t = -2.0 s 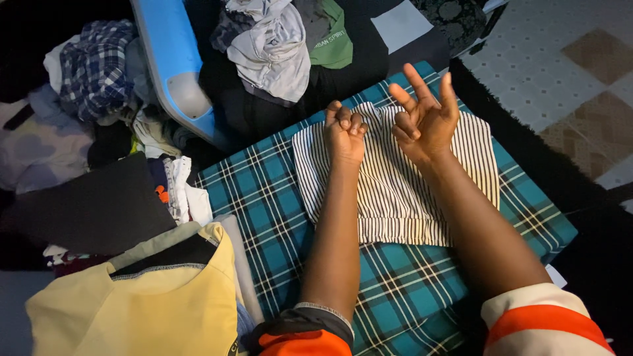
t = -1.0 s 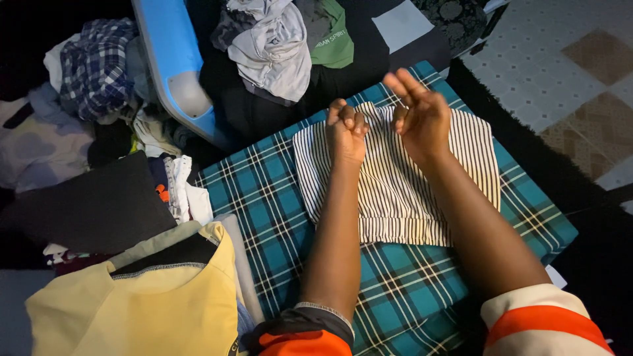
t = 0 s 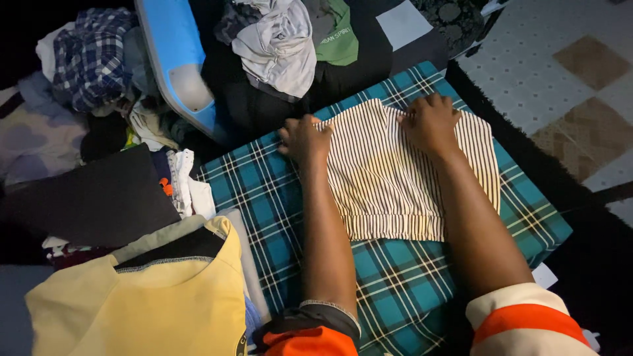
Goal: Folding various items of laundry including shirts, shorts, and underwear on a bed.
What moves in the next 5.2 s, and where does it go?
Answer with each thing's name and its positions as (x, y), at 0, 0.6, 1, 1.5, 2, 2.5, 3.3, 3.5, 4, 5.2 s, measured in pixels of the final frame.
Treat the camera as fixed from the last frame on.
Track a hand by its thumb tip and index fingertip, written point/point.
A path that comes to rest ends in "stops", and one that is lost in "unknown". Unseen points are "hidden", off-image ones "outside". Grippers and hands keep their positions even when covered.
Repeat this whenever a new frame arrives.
black and white striped shorts: (391, 173) (390, 173) (390, 174) (395, 177) (399, 175) (396, 169) (388, 158) (389, 163) (362, 163) (358, 156)
left hand: (331, 128)/(317, 122) (314, 119)/(304, 121) (317, 126)/(302, 122) (315, 127)/(307, 122) (311, 128)/(309, 121) (321, 128)/(304, 117) (344, 239)/(351, 216) (352, 241)/(357, 221) (327, 210)/(322, 207) (318, 161)/(322, 136)
right hand: (399, 119)/(410, 110) (407, 109)/(417, 93) (404, 112)/(419, 106) (375, 166)/(392, 127) (421, 164)/(455, 132) (473, 188)/(503, 164) (449, 201)/(477, 200) (456, 187)/(471, 191) (336, 207)/(338, 190) (331, 222)/(325, 206)

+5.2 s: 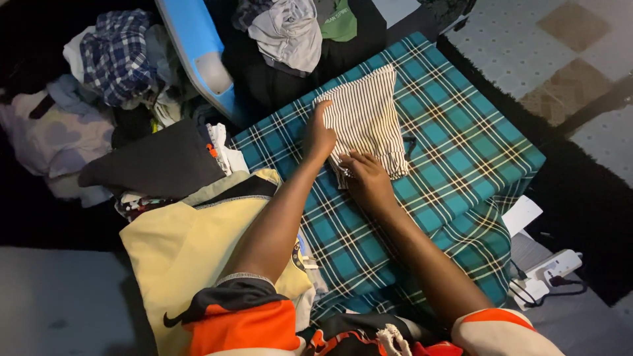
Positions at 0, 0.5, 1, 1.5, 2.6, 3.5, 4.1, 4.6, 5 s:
black and white striped shorts: (363, 121) (359, 118) (361, 117) (376, 107) (394, 160) (402, 151) (406, 151) (411, 140) (413, 145)
left hand: (328, 128)/(330, 104) (324, 130)/(314, 114) (346, 149)/(340, 155) (362, 132)/(357, 109) (350, 137)/(341, 121) (351, 156)/(342, 148) (362, 145)/(366, 139) (394, 161)/(401, 143) (370, 125)/(363, 139)
right hand: (348, 176)/(342, 161) (326, 196)/(342, 154) (334, 187)/(350, 148) (387, 143)/(399, 132) (441, 136)/(446, 129) (355, 145)/(369, 118) (378, 128)/(377, 113) (402, 129)/(399, 125) (372, 160)/(382, 130)

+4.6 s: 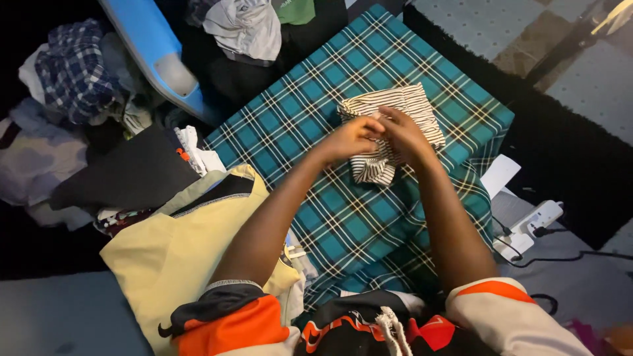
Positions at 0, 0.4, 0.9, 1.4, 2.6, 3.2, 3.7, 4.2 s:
black and white striped shorts: (392, 124) (395, 128) (378, 139) (406, 127) (405, 127) (398, 123) (390, 132) (390, 132)
left hand: (375, 146)/(381, 127) (347, 114)/(344, 129) (340, 147)/(334, 147) (383, 114)/(383, 114) (399, 86)/(390, 78) (405, 82)/(389, 78) (383, 86)/(370, 108) (386, 111)/(375, 124)
right hand: (377, 113)/(376, 110) (353, 148)/(359, 117) (370, 106)/(378, 89) (410, 105)/(376, 97) (441, 147)/(446, 126) (407, 115)/(410, 88) (382, 115)/(395, 81) (386, 110)/(398, 79)

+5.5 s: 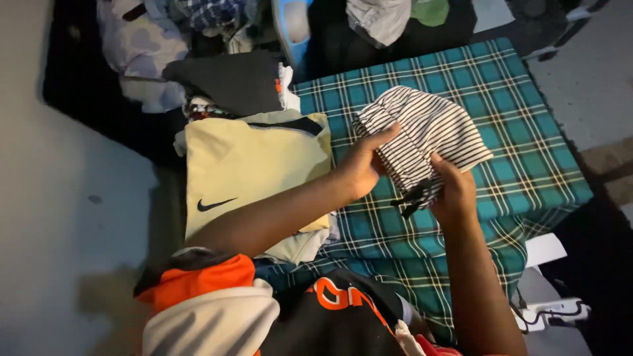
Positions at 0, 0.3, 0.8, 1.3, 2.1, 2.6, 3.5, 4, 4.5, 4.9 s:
black and white striped shorts: (423, 141) (343, 74) (227, 75) (220, 65) (241, 82) (208, 79) stops
green boxer briefs: (429, 12) (429, 12) (429, 12) (429, 12) (429, 12) (429, 12) outside outside outside (417, 152)
left hand: (389, 124)/(406, 128) (324, 69)/(331, 59) (209, 76)/(204, 79) (213, 77)/(170, 70) (256, 84)/(231, 52) (255, 79)/(228, 52) (422, 54)/(433, 23) outside outside (426, 112)/(440, 90)
right hand: (437, 158)/(436, 132) (431, 160)/(427, 145) (443, 173)/(437, 164) (441, 175)/(437, 165) (438, 182)/(434, 171) (428, 184)/(423, 174) (418, 186)/(416, 176) (421, 185)/(419, 175) (421, 186)/(424, 172) (416, 178)/(420, 163)

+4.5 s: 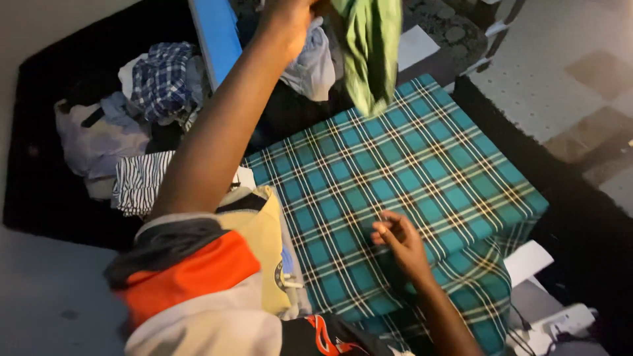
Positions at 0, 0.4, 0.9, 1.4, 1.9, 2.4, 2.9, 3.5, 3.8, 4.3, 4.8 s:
green boxer briefs: (371, 51) (360, 209) (377, 232) (363, 216) (376, 224) (360, 275) (349, 296) (370, 325) (379, 248) (350, 309) (394, 159)
left hand: (343, 8)/outside (355, 170)/(365, 147) (356, 179)/(375, 191) (337, 212)/(377, 190) (335, 156)/(344, 145) (356, 290)/(374, 309) (360, 300)/(385, 277) (273, 250)/(276, 235) (304, 211)/(305, 197) (248, 270)/(264, 235) (310, 123)/(311, 111)
right hand: (382, 228)/(384, 212) (371, 225)/(375, 207) (434, 209)/(409, 196) (432, 219)/(421, 208) (441, 243)/(450, 243) (384, 259)/(370, 256) (380, 306)/(372, 293) (502, 328)/(475, 296) (475, 286)/(479, 269) (505, 307)/(520, 298) (495, 158)/(521, 161)

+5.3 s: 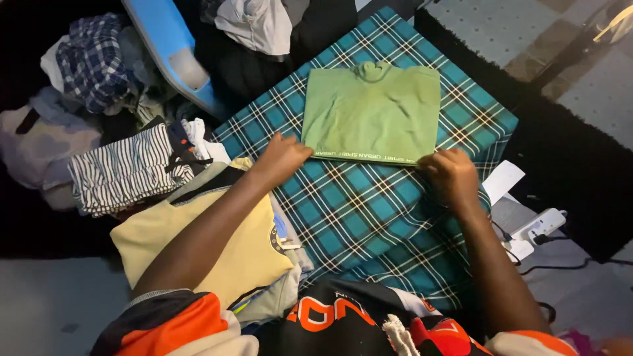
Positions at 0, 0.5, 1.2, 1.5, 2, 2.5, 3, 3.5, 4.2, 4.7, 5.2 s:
green boxer briefs: (372, 115) (373, 125) (378, 129) (378, 129) (378, 129) (378, 129) (378, 129) (378, 129) (381, 122) (371, 118) (353, 124)
left hand: (297, 156)/(304, 154) (330, 161)/(326, 152) (312, 174)/(316, 114) (323, 126)/(327, 105) (331, 118)/(320, 89) (337, 157)/(331, 102) (336, 157)/(330, 103) (343, 156)/(343, 99) (375, 179)/(385, 159) (384, 139)/(390, 136) (355, 120)/(357, 112)
right hand: (426, 166)/(424, 161) (406, 166)/(416, 153) (351, 164)/(371, 123) (317, 204)/(313, 170) (319, 203)/(315, 171) (397, 107)/(419, 77) (418, 110)/(451, 85) (433, 174)/(455, 167) (428, 173)/(453, 162) (399, 145)/(410, 138) (329, 175)/(330, 167)

